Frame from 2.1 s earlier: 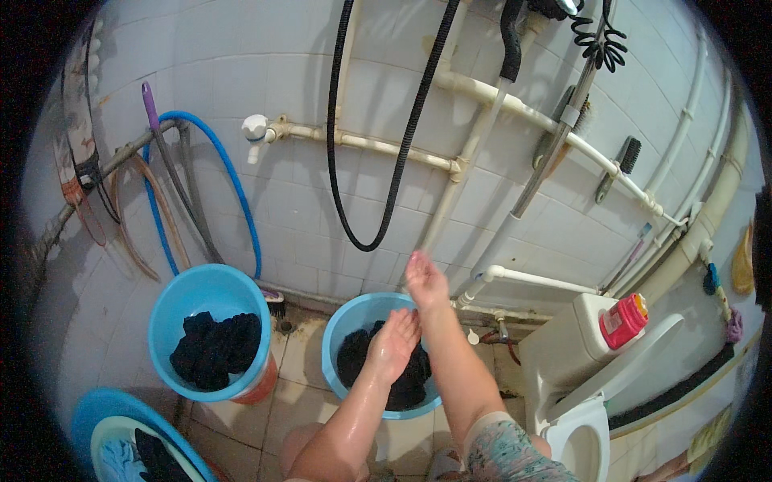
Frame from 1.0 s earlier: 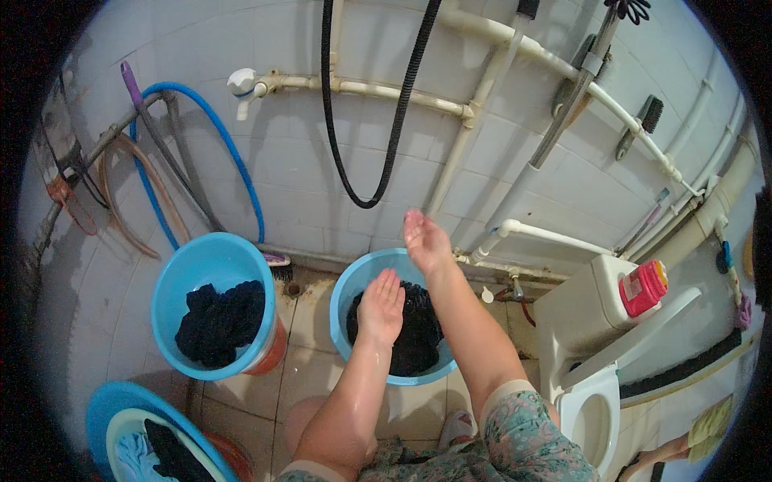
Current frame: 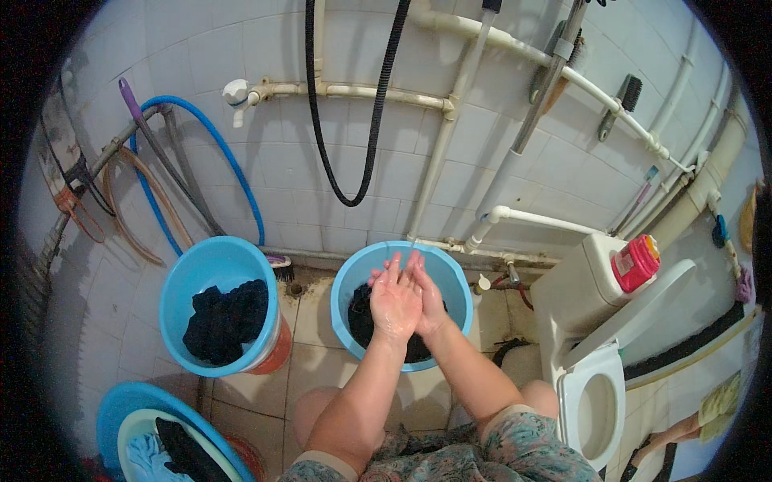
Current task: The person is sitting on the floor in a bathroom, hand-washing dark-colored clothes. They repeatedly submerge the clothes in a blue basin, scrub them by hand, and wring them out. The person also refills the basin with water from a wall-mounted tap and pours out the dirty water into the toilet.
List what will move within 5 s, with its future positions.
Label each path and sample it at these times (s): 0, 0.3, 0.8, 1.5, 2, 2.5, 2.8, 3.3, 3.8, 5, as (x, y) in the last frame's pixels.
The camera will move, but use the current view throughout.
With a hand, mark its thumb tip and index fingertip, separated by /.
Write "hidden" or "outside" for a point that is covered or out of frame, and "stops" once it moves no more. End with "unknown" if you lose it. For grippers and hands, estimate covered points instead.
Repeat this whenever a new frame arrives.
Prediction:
black garment: (376, 323) (376, 323) (376, 323) (376, 323) (376, 323) (376, 323) (376, 323) (376, 323) (376, 323) (405, 314)
left hand: (383, 273)/(400, 258) (375, 265)/(393, 253) (370, 264)/(381, 253) (396, 279)/(400, 273) (420, 295)/(423, 292) (403, 292)/(400, 286) (392, 297)/(394, 290) (394, 345)/(385, 326) (403, 369)/(396, 350) (365, 279)/(364, 272)
right hand: (414, 266)/(390, 265) (397, 289)/(373, 293) (424, 221)/(410, 218) (451, 283)/(437, 282) (485, 291)/(477, 289) (454, 309)/(454, 296) (448, 315)/(448, 301) (437, 317)/(436, 305) (444, 324)/(445, 312) (397, 344)/(401, 307)

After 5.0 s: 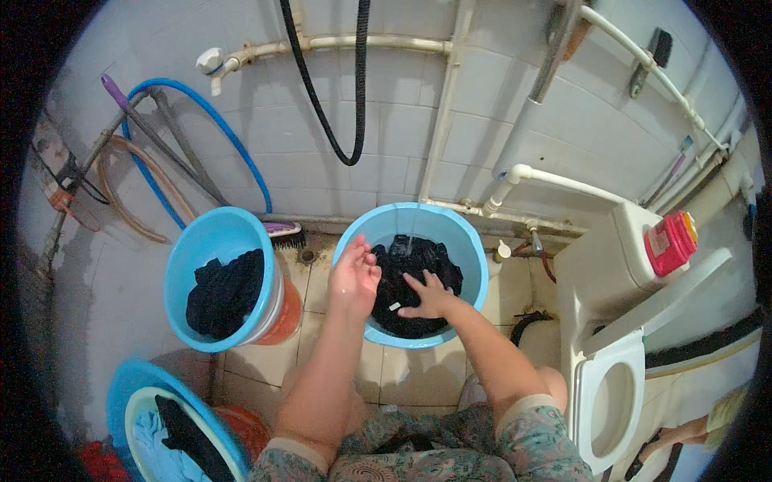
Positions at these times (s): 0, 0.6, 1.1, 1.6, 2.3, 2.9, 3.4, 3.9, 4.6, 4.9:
black garment: (413, 284) (410, 277) (428, 281) (421, 278) (419, 276) (416, 285) (404, 284) (414, 285) (440, 269) (428, 274)
left hand: (362, 247)/(362, 239) (343, 263)/(345, 254) (336, 256)/(334, 248) (333, 251)/(330, 244) (363, 252)/(363, 242) (389, 255)/(392, 239) (351, 266)/(357, 267) (376, 269)/(373, 265) (424, 262)/(424, 258) (410, 242)/(419, 239)
right hand: (404, 316)/(410, 276) (411, 291)/(418, 275) (458, 263)/(461, 256) (366, 288)/(373, 256) (439, 244)/(431, 237) (455, 267)/(447, 265) (429, 284)/(427, 280) (417, 280)/(423, 266) (477, 247)/(471, 240) (424, 312)/(427, 291)

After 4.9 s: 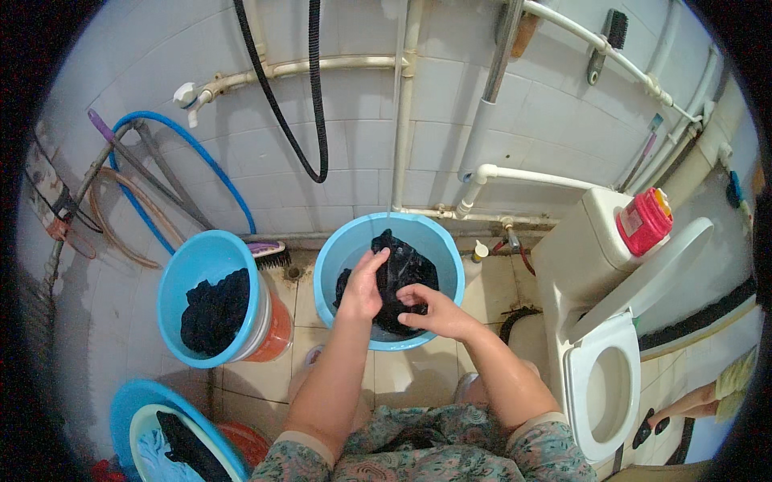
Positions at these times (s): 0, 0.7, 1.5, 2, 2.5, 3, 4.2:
black garment: (404, 277) (416, 285) (422, 289) (398, 285) (393, 286) (396, 282) (403, 303)
left hand: (383, 248)/(393, 245) (414, 266)/(414, 255) (407, 262)/(404, 244) (361, 249)/(369, 237) (360, 251)/(389, 239) (332, 255)/(334, 233) (438, 363)/(438, 359)
right hand: (403, 313)/(405, 293) (440, 259)/(435, 259) (455, 255)/(458, 248) (453, 252)/(452, 250) (394, 292)/(401, 295) (476, 246)/(468, 231) (431, 291)/(434, 292)

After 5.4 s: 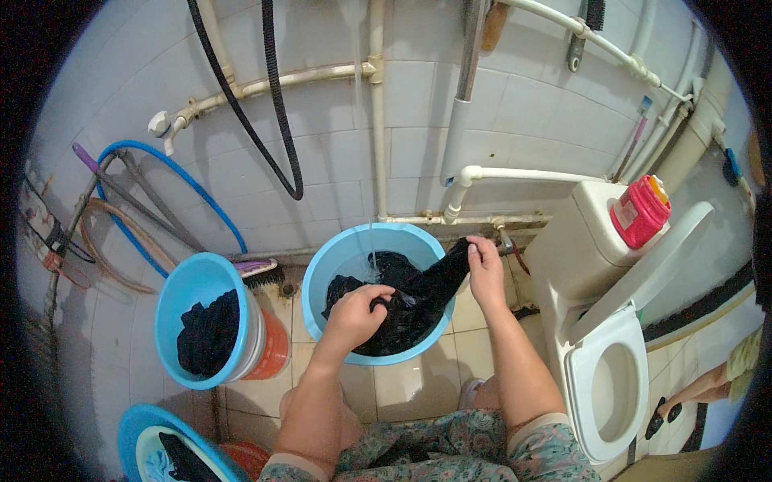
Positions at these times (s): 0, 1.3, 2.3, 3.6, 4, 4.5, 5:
black garment: (410, 305) (369, 326) (389, 296) (427, 297) (424, 295) (386, 303) (397, 297)
left hand: (382, 309)/(393, 292) (287, 294)/(300, 298) (319, 269)/(327, 268) (399, 302)/(389, 272) (391, 289)/(388, 277) (368, 275)/(375, 260) (358, 282)/(353, 264)
right hand: (469, 249)/(467, 241) (430, 326)/(410, 313) (502, 235)/(493, 225) (477, 251)/(474, 236) (458, 269)/(450, 255) (410, 301)/(405, 288) (479, 244)/(471, 245)

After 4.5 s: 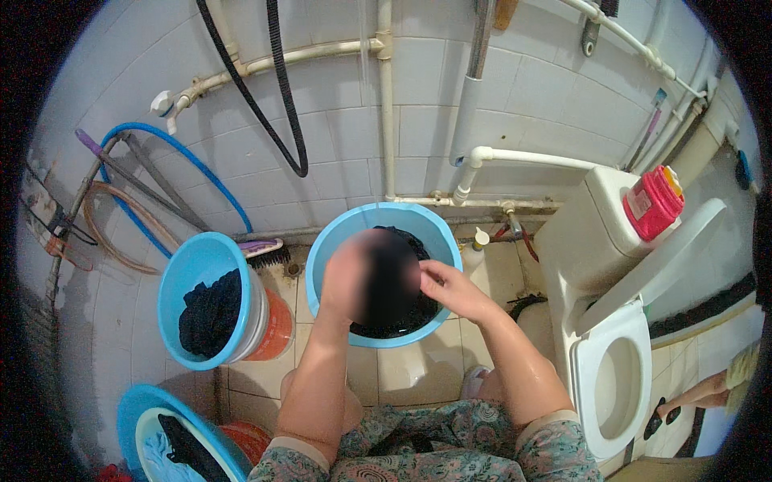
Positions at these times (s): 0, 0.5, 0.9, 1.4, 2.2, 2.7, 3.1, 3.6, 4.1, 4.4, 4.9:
black garment: (391, 283) (403, 278) (397, 287) (379, 286) (389, 277) (375, 274) (369, 275) (375, 273) (380, 271) (377, 280) (376, 279)
left hand: (373, 254)/(381, 239) (363, 261)/(359, 243) (302, 256)/(303, 239) (329, 249)/(323, 234) (328, 261)/(326, 250) (312, 241)/(325, 213) (300, 238)/(314, 208) (318, 246)/(334, 215) (301, 242)/(312, 226) (310, 242)/(315, 225) (316, 240)/(324, 234)
right hand: (415, 282)/(411, 269) (488, 226)/(481, 227) (544, 218)/(539, 214) (420, 284)/(417, 264) (455, 248)/(454, 224) (394, 284)/(400, 269) (393, 295)/(383, 284) (381, 285)/(390, 277) (435, 241)/(433, 247) (430, 253)/(430, 243) (442, 273)/(452, 263)

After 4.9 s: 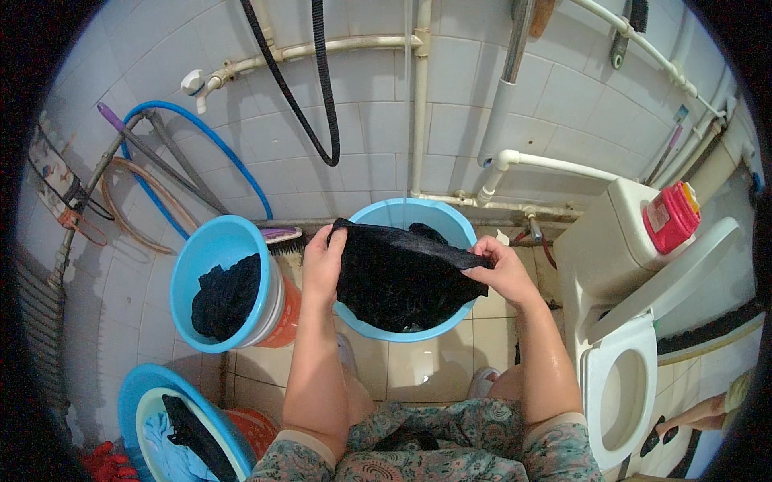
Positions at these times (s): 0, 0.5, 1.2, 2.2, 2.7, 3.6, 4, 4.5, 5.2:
black garment: (401, 272) (412, 269) (405, 274) (410, 270) (412, 290) (370, 273) (374, 266) (378, 284) (369, 268)
left hand: (342, 229)/(350, 223) (342, 230)/(348, 223) (336, 220)/(360, 205) (336, 232)/(346, 226) (404, 275)/(407, 261) (270, 234)/(283, 225) (274, 229)/(288, 216) (332, 246)/(348, 248) (294, 223)/(308, 217)
right hand: (466, 270)/(476, 261) (491, 246)/(501, 241) (433, 295)/(427, 284) (462, 240)/(457, 246) (417, 267)/(421, 254) (433, 267)/(435, 258) (472, 251)/(478, 240) (416, 278)/(416, 241) (437, 270)/(439, 260)

